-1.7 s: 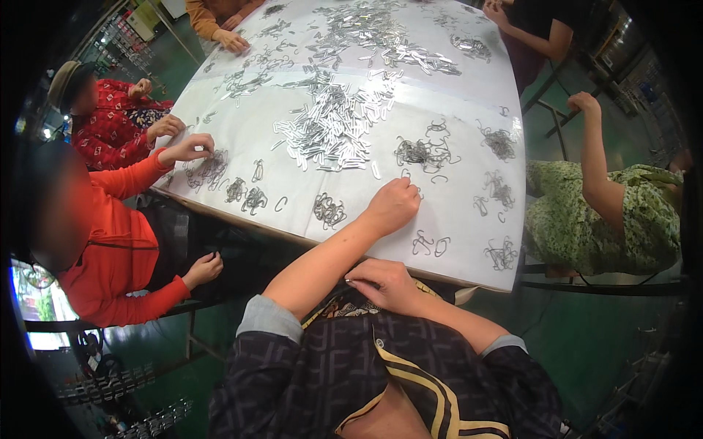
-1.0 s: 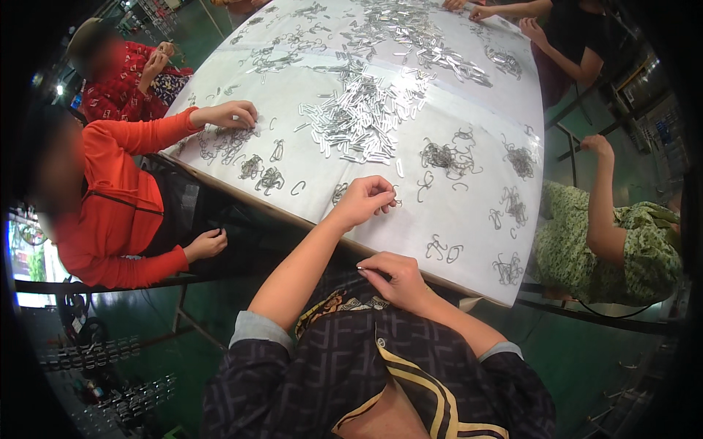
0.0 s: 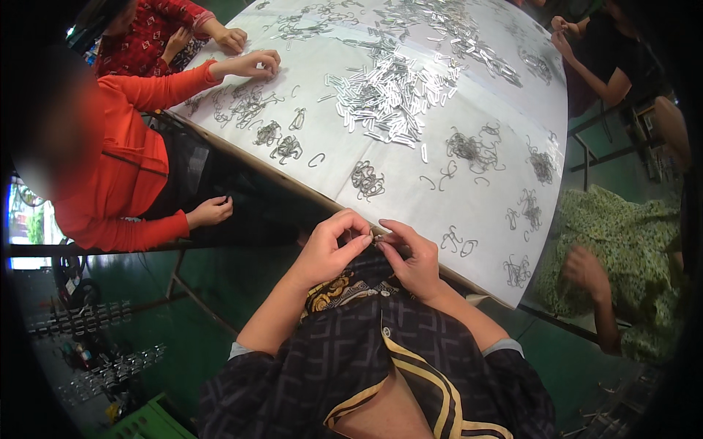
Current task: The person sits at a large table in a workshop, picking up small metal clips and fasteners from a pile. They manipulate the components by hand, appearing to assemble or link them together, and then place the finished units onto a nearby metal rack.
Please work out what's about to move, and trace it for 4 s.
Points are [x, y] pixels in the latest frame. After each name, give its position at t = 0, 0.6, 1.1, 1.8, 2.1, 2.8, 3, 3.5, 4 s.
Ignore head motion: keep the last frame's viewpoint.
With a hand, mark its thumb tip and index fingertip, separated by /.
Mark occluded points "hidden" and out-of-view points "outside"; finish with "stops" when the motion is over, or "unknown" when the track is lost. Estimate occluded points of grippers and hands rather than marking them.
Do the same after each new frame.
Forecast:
flat silver link: [424, 153] [424, 153] [424, 150] [384, 215] [376, 228] [381, 243] [383, 246] [389, 238] hidden
C-shaped wire hook: [427, 182] [427, 182] [427, 182] [427, 182] [427, 182] [432, 184] [428, 182] [415, 177] [376, 233]
left hand: [368, 240]/[366, 236] [364, 240]/[367, 236] [364, 243]/[365, 238] [370, 240]/[370, 233] [370, 244]/[368, 237] [417, 186]/[418, 183] [424, 187]/[423, 187] [404, 181]/[404, 181] [369, 238]/[365, 236]
right hand: [382, 245]/[384, 221] [397, 224]/[401, 205] [428, 155]/[432, 155] [390, 219]/[389, 217] [382, 233]/[380, 229] [387, 250]/[386, 244] [388, 251]/[387, 246] [394, 244]/[393, 240] [387, 243]/[386, 239]

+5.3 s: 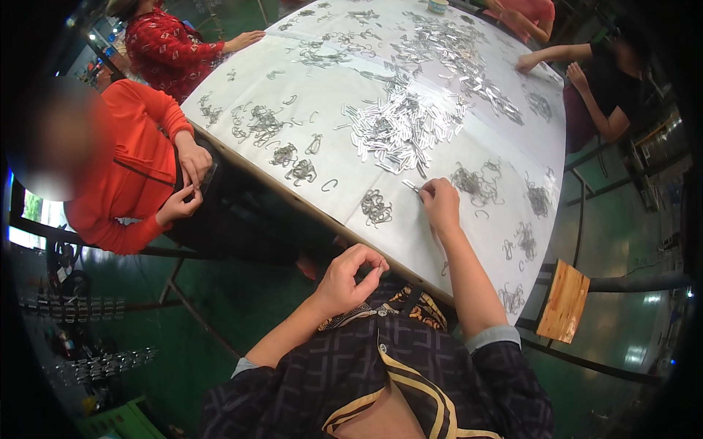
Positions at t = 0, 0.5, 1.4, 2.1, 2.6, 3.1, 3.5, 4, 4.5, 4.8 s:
bunch of wire hooks: [467, 181] [467, 181] [467, 181] [468, 191] [433, 219] stops
flat silver link: [417, 190] [392, 247] [382, 265] [378, 269] [376, 271] [378, 270] [379, 270] [385, 265] hidden hidden
C-shaped wire hook: hidden hidden hidden hidden hidden hidden hidden [390, 234] [379, 262] [383, 258]
left hand: [377, 269]/[376, 267] [383, 269]/[381, 264] [405, 230]/[410, 225] [453, 204]/[463, 200] [428, 208]/[439, 212] [417, 195]/[418, 193] [394, 209]/[394, 209] [384, 236]/[383, 233] [375, 264]/[372, 261] [375, 264]/[377, 259]
right hand: [422, 193]/[425, 190] [393, 248]/[395, 247] [385, 270]/[389, 266] [381, 273]/[386, 268] [380, 274]/[385, 269] [381, 274]/[387, 270] [382, 274]/[387, 270] [387, 271]/[392, 267] stops

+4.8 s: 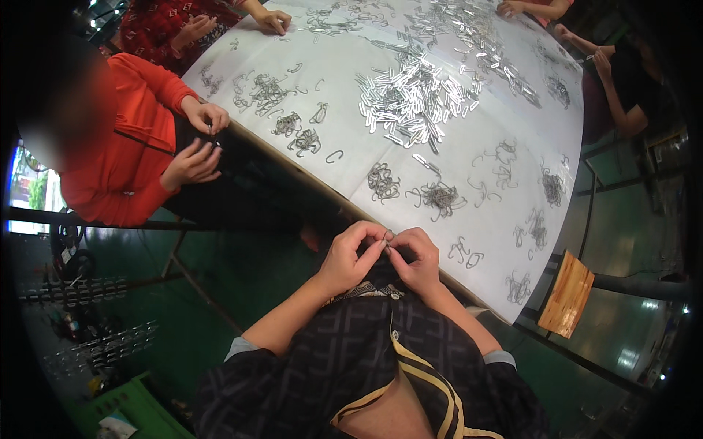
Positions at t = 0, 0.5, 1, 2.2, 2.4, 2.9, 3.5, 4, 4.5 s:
metal link chain: [387, 245] [385, 244] [389, 244] [390, 239] [391, 238] [400, 243] [401, 245] stops
flat silver link: [434, 169] [430, 167] [422, 177] [394, 225] [393, 231] [399, 242] hidden hidden hidden
left hand: [380, 242]/[382, 237] [380, 248]/[380, 243] [382, 248]/[383, 244] [383, 245]/[382, 240] [386, 247]/[382, 242] [385, 227]/[389, 216] [416, 198]/[412, 197] [420, 192]/[419, 190] [371, 150]/[368, 148]
right hand: [390, 248]/[394, 244] [437, 172]/[440, 168] [422, 183]/[430, 184] [399, 231]/[398, 227] [396, 236]/[396, 230] [405, 246]/[406, 240] [407, 248]/[408, 244] stops

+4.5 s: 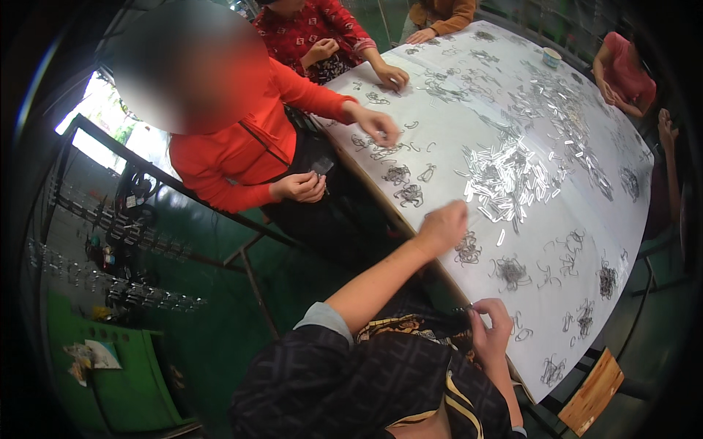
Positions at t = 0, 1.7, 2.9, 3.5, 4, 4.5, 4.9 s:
C-shaped wire hook: hidden hidden [473, 282] [464, 298] [457, 302] [461, 296] hidden
flat silver link: [501, 237] [501, 237] [501, 237] [501, 237] [500, 233] [489, 248] [474, 283]
left hand: [463, 217]/[461, 214] [498, 250]/[501, 248] [467, 282]/[464, 278] [460, 298]/[460, 294] [453, 305]/[453, 300] [455, 301]/[456, 297] [459, 303]/[460, 296]
right hand: [474, 311]/[476, 309] [460, 312]/[464, 308] [470, 307]/[473, 304] [469, 306]/[473, 302] [498, 239]/[504, 237] [489, 254]/[491, 248] [473, 289]/[475, 284]

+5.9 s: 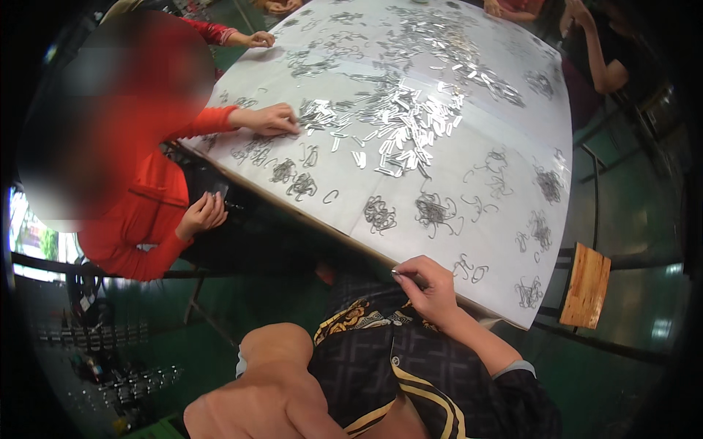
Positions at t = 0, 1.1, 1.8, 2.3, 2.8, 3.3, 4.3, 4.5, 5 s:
left hand: outside outside/[279, 437] [351, 383]/[344, 360] [425, 189]/[425, 188] [394, 186]/[390, 185] [286, 175]/[283, 176] [431, 204]/[432, 203] [448, 210]/[447, 208] [457, 204]/[457, 204]

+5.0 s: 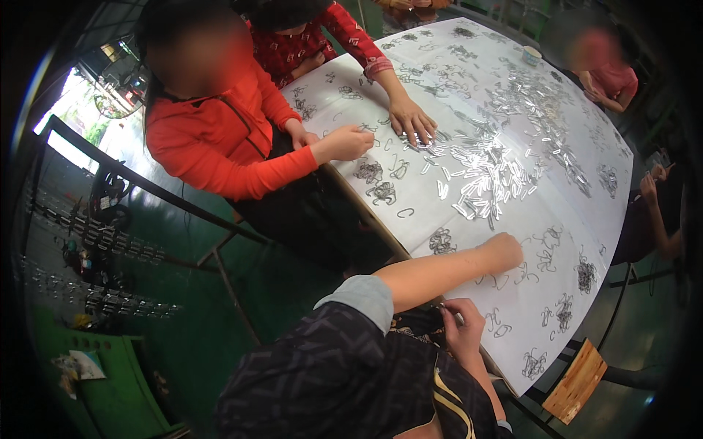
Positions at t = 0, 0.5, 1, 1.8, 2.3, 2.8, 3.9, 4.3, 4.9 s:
C-shaped wire hook: hidden [463, 260] [440, 289] [436, 308] [440, 299] hidden hidden hidden hidden
flat silver link: hidden hidden hidden [489, 221] [467, 265] [446, 290] [434, 308] stops
left hand: [505, 262]/[504, 261] [459, 266]/[457, 262] [433, 296]/[430, 292] [430, 310]/[432, 307] [433, 302]/[436, 298] [432, 307]/[433, 301] [475, 272]/[480, 271] [460, 266]/[460, 266] [463, 261]/[464, 260]
right hand: [444, 310]/[446, 306] [443, 305]/[447, 297] [439, 303]/[450, 288] [485, 227]/[492, 223] [466, 265]/[466, 266] [445, 296]/[446, 292] [436, 316]/[440, 312] stops

